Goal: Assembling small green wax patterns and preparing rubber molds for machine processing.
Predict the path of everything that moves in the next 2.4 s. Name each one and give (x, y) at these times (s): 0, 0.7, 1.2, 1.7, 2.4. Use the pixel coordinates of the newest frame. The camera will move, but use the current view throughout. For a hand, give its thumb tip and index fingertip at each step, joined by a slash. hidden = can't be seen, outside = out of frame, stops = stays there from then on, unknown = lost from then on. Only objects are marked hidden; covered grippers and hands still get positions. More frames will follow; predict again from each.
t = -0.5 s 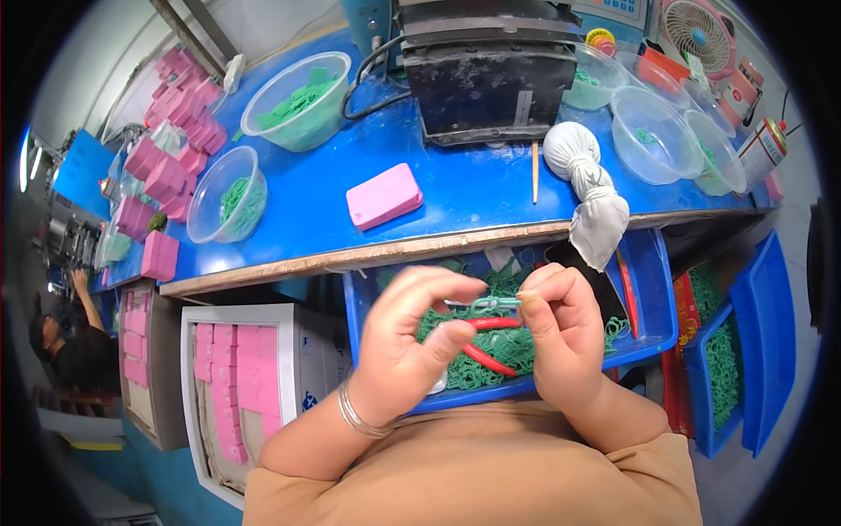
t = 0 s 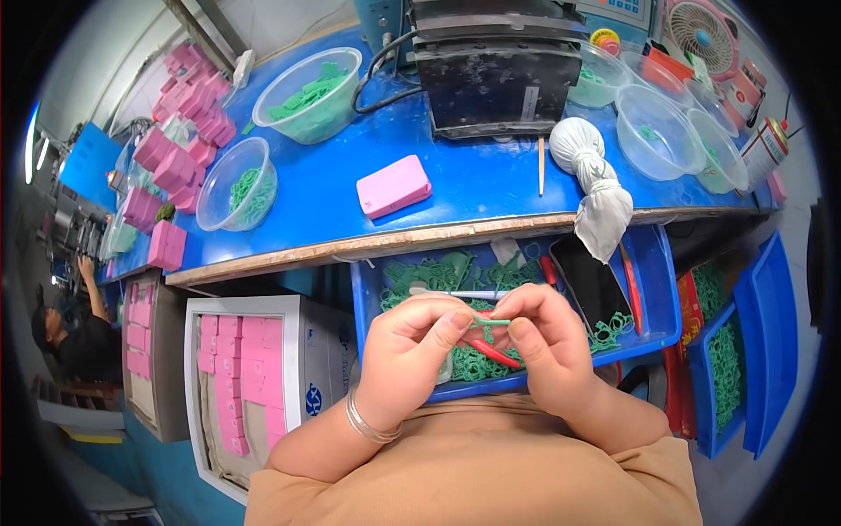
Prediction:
small green wax pattern: (489, 322) (464, 319) (470, 362) (477, 348) (476, 354)
left hand: (463, 314)/(476, 322) (475, 330)/(470, 304) (476, 350)/(480, 342) (461, 362)/(460, 346) (448, 367)/(448, 351)
right hand: (507, 325)/(501, 318) (489, 333)/(490, 323) (490, 300)/(489, 317) (480, 361)/(479, 336) (480, 358)/(473, 342)

